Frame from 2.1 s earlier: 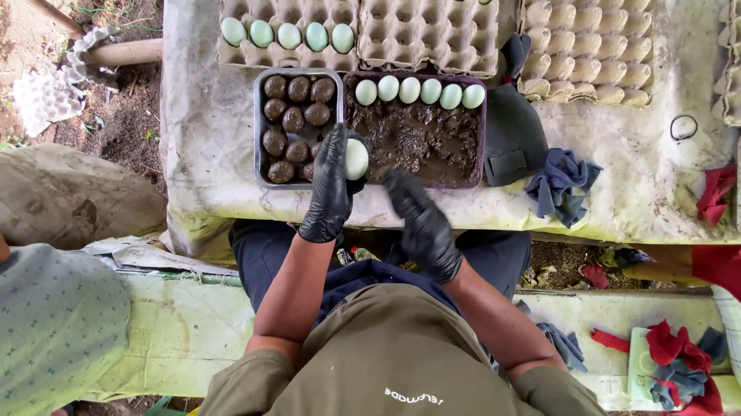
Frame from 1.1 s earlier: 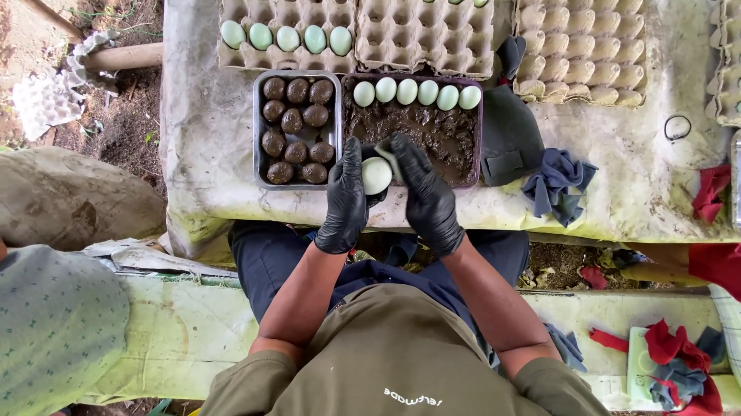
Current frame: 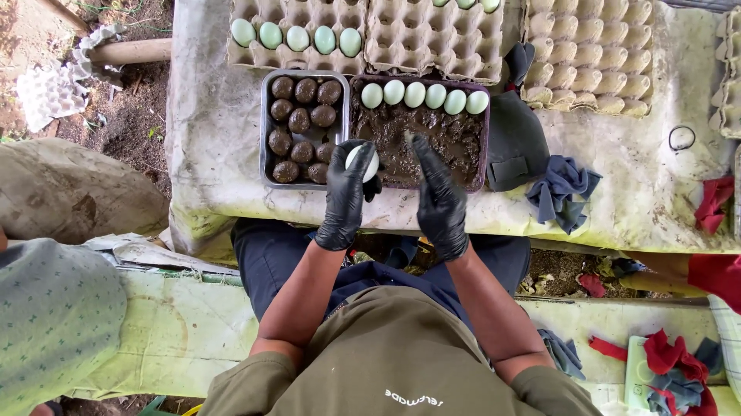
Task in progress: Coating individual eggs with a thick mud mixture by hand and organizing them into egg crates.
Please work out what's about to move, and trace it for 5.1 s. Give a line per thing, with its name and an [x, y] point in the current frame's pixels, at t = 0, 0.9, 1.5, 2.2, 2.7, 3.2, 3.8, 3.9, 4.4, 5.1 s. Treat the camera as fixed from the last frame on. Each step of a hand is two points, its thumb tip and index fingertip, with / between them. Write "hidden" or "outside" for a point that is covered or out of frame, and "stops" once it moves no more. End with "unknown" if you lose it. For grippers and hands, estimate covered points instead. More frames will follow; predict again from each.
pale green duck egg: [362, 163] [375, 161] [385, 172] [384, 171] [384, 179] [399, 185] [391, 182] [404, 188] [371, 169] [341, 161]
small gray sandpaper piece: [411, 143] [398, 155] [399, 161] [406, 167] [414, 155] [402, 162] [424, 160] [409, 161] [392, 209] [384, 366]
left hand: [372, 145]/[365, 144] [368, 143]/[371, 141] [387, 169]/[380, 152] [402, 185]/[379, 149] [399, 192]/[379, 154] [418, 201]/[405, 166] [401, 194]/[389, 160] [419, 206]/[406, 167] [384, 182]/[364, 150] [342, 168]/[332, 147]
right hand: [422, 170]/[413, 141] [406, 182]/[400, 156] [401, 178]/[397, 151] [413, 183]/[402, 157] [430, 184]/[416, 158] [411, 192]/[403, 166] [428, 173]/[427, 157] [413, 178]/[412, 163] [384, 207]/[384, 193] [436, 212]/[414, 197]

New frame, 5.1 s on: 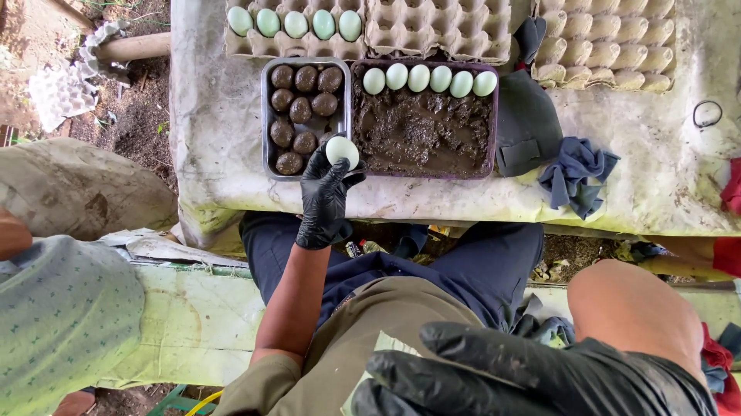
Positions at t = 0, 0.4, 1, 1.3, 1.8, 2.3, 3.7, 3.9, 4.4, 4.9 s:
pale green duck egg: [342, 154] [349, 148] [336, 127] [335, 130] [361, 107] [375, 103] stops
small gray sandpaper piece: [384, 364] [472, 234] [528, 150] [523, 153] [522, 153] [524, 154] [524, 152] [522, 154] [522, 153] [526, 136]
left hand: [343, 160]/[332, 140] [354, 155]/[338, 133] [348, 129]/[329, 112] [348, 130]/[328, 117] [371, 121]/[363, 92] [370, 113]/[374, 87] [374, 117]/[379, 96] [374, 118]/[378, 100] [378, 107]/[374, 97] [382, 96]/[380, 94]
right hand: [437, 205]/[413, 191] [484, 170]/[481, 154] [537, 146]/[539, 135] [534, 147]/[536, 136] [534, 146]/[534, 137] [535, 148]/[533, 140] [534, 149]/[532, 138] [532, 150]/[531, 139] [532, 151]/[530, 137] [539, 133]/[537, 121]

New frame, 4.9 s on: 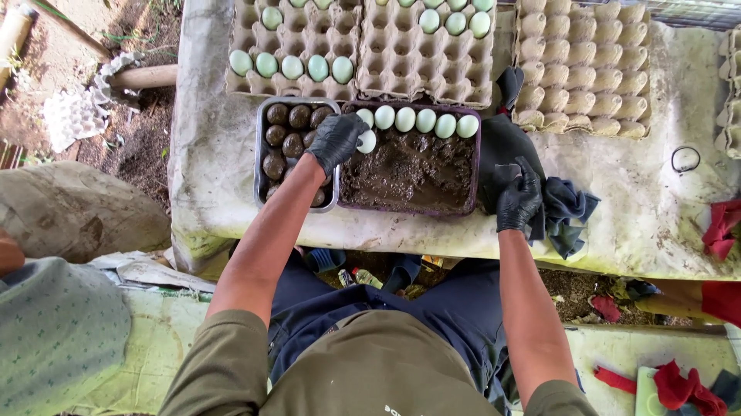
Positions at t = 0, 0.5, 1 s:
left hand: [370, 132]/[369, 129] [377, 102]/[377, 96] [403, 68]/[407, 41]

